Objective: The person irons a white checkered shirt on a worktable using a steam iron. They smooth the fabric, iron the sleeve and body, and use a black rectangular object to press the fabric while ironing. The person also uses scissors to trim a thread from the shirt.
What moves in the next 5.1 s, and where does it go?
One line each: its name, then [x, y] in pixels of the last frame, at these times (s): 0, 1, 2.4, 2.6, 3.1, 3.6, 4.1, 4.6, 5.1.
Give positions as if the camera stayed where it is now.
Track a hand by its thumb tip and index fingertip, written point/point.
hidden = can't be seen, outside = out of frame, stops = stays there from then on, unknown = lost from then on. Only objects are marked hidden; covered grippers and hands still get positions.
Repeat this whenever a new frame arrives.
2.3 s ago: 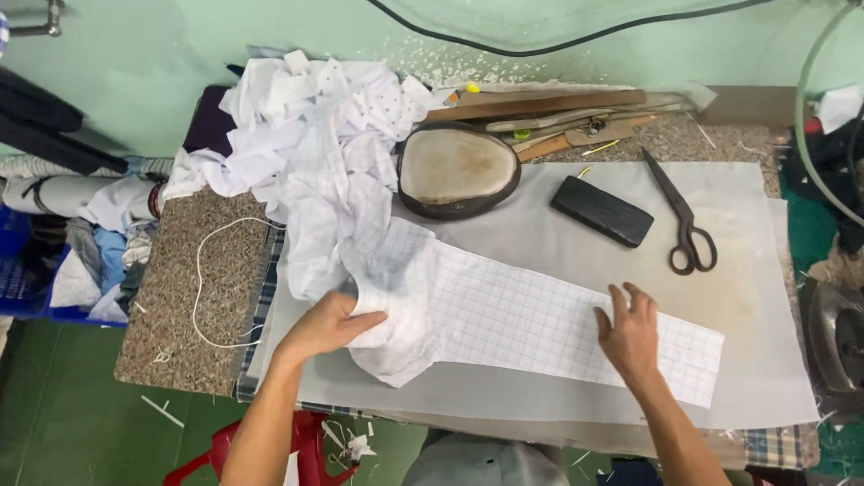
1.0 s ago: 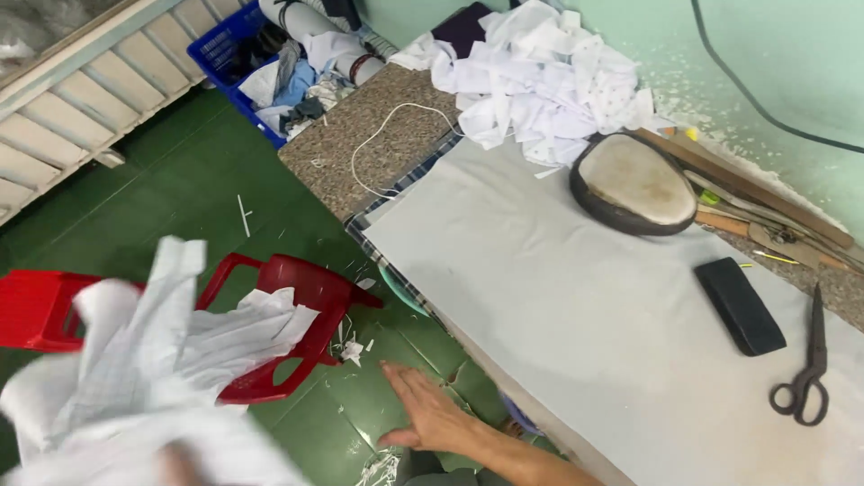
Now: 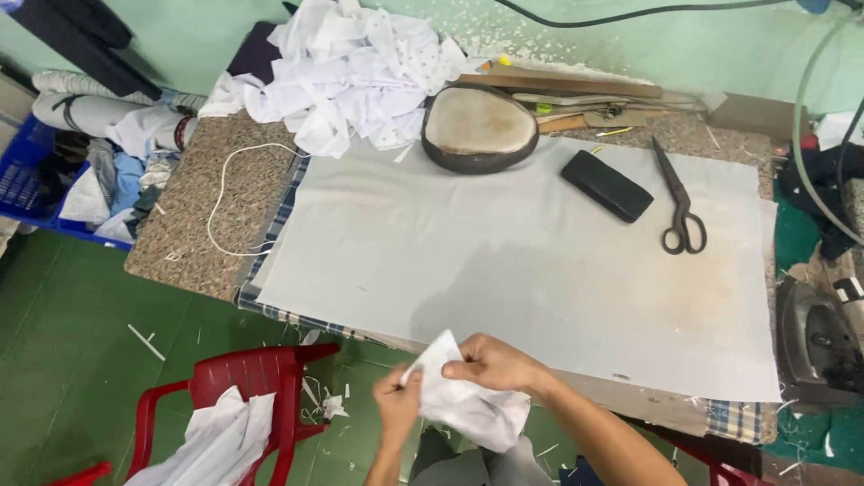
white checkered shirt: [470, 398] [455, 303] [439, 277] stops
steam iron: [818, 344] [818, 344] [821, 359] [743, 359] [599, 304] [577, 294] [578, 290] [562, 279] [566, 279]
left hand: [419, 371]/[409, 394] [542, 217]/[516, 218] [564, 257]/[576, 214] [559, 253]/[572, 213] [553, 237]/[567, 198] stops
right hand: [441, 372]/[461, 385] [560, 473]/[563, 457] [841, 335]/outside [773, 338]/[785, 317] [594, 279]/[611, 267] [559, 274]/[585, 272] [559, 272]/[586, 273] [545, 264]/[571, 265] [551, 267]/[577, 268]

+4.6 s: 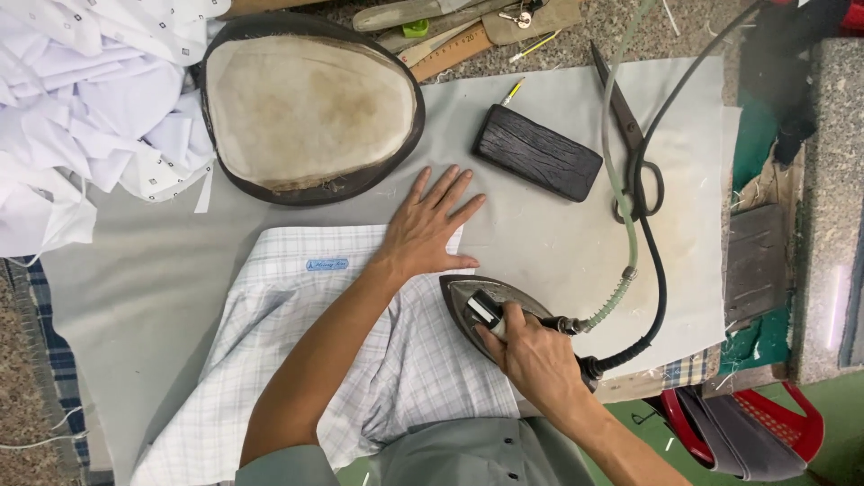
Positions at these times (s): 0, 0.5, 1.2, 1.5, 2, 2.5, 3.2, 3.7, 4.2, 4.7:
white checkered shirt: [351, 358] [351, 358] [351, 358] [351, 358] [351, 358] [351, 358] [351, 358] [341, 388] [411, 470] [416, 347]
steam iron: [502, 324] [507, 323] [683, 310] [695, 298] [699, 315] stops
black rectangular pressing block: [537, 153] [537, 153] [537, 153] [537, 153] [530, 154] [506, 309] [573, 254] [626, 269] [601, 241] [557, 303]
left hand: [478, 265]/[484, 195] [476, 265]/[482, 194] [479, 264]/[484, 195] [475, 265]/[484, 196] [479, 263]/[485, 196] [474, 261]/[482, 194] [476, 264]/[481, 197] [438, 308]/[426, 303] outside unknown
right hand: [480, 331]/[512, 320] [487, 330]/[520, 319] [699, 287]/[720, 295] [676, 364]/[734, 323] [518, 191]/[523, 146] [498, 330]/[490, 309] [542, 293]/[559, 258] [517, 373]/[552, 355] [556, 289]/[601, 235] [540, 327]/[561, 295]

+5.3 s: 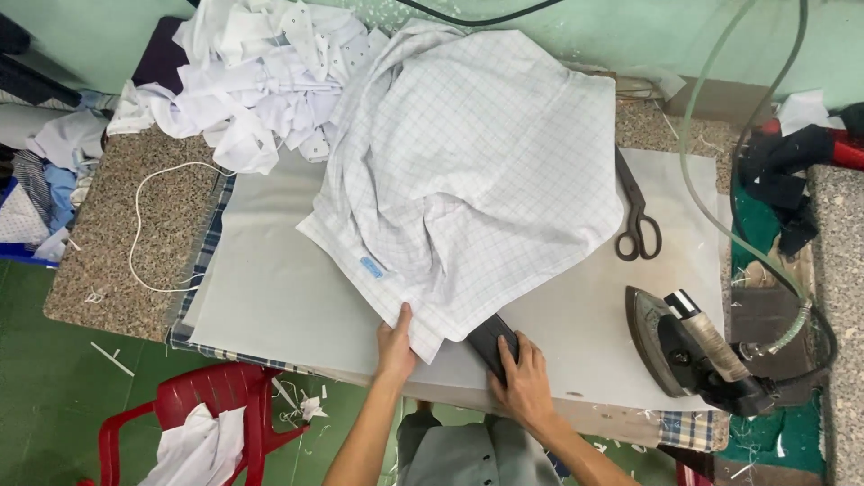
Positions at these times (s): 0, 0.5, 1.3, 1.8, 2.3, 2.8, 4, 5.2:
steam iron: [689, 351] [689, 351] [679, 346] [640, 374] [495, 326] [497, 327] [589, 359] [502, 333]
black rectangular pressing block: [495, 346] [486, 340] [558, 265] stops
left hand: [408, 304]/[410, 297] [397, 294]/[400, 291] [404, 339]/[390, 323] [454, 355]/[434, 322] [457, 363]/[443, 332] [456, 361]/[443, 331] [462, 363]/[444, 332] [456, 360]/[433, 327]
right hand: [492, 370]/[504, 338] [486, 368]/[503, 320] [667, 329]/[699, 303] [636, 384]/[637, 344] [472, 333]/[484, 302] [476, 340]/[488, 319] [578, 367]/[571, 329] [476, 338]/[495, 323]

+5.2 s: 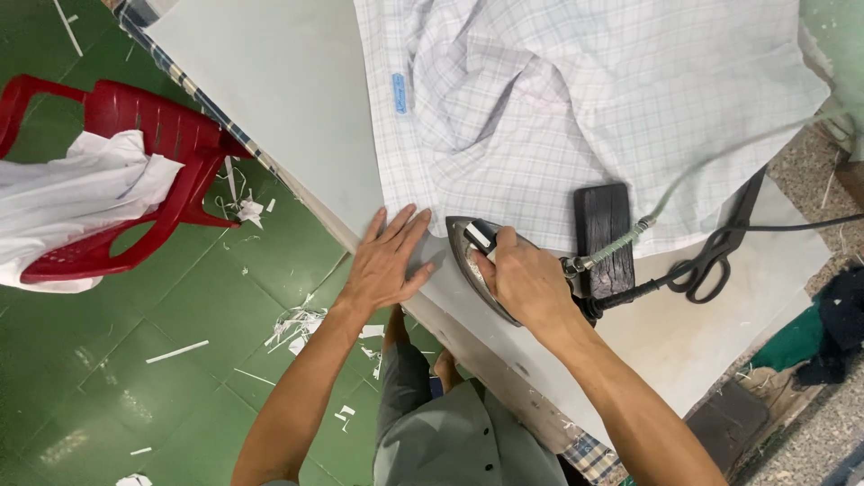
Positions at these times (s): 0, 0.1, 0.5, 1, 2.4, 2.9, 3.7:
white checkered shirt: [574, 108] [574, 108] [574, 108] [574, 108] [574, 108] [574, 108] [593, 68]
steam iron: [502, 270] [502, 269] [520, 299] [625, 444] [726, 449] stops
black rectangular pressing block: [605, 243] [605, 243] [605, 243] [605, 243] [543, 241] [554, 298] [652, 360]
left hand: [432, 263]/[433, 215] [432, 262]/[433, 214] [435, 265]/[451, 232] [438, 263]/[449, 225] [426, 253]/[428, 210] [413, 241]/[411, 202] [430, 127]/[369, 108]
right hand: [475, 258]/[503, 255] [474, 261]/[502, 260] [487, 293]/[513, 294] [623, 426]/[644, 440] [514, 266]/[539, 242] [528, 313]/[550, 296] [702, 270]/[733, 256]

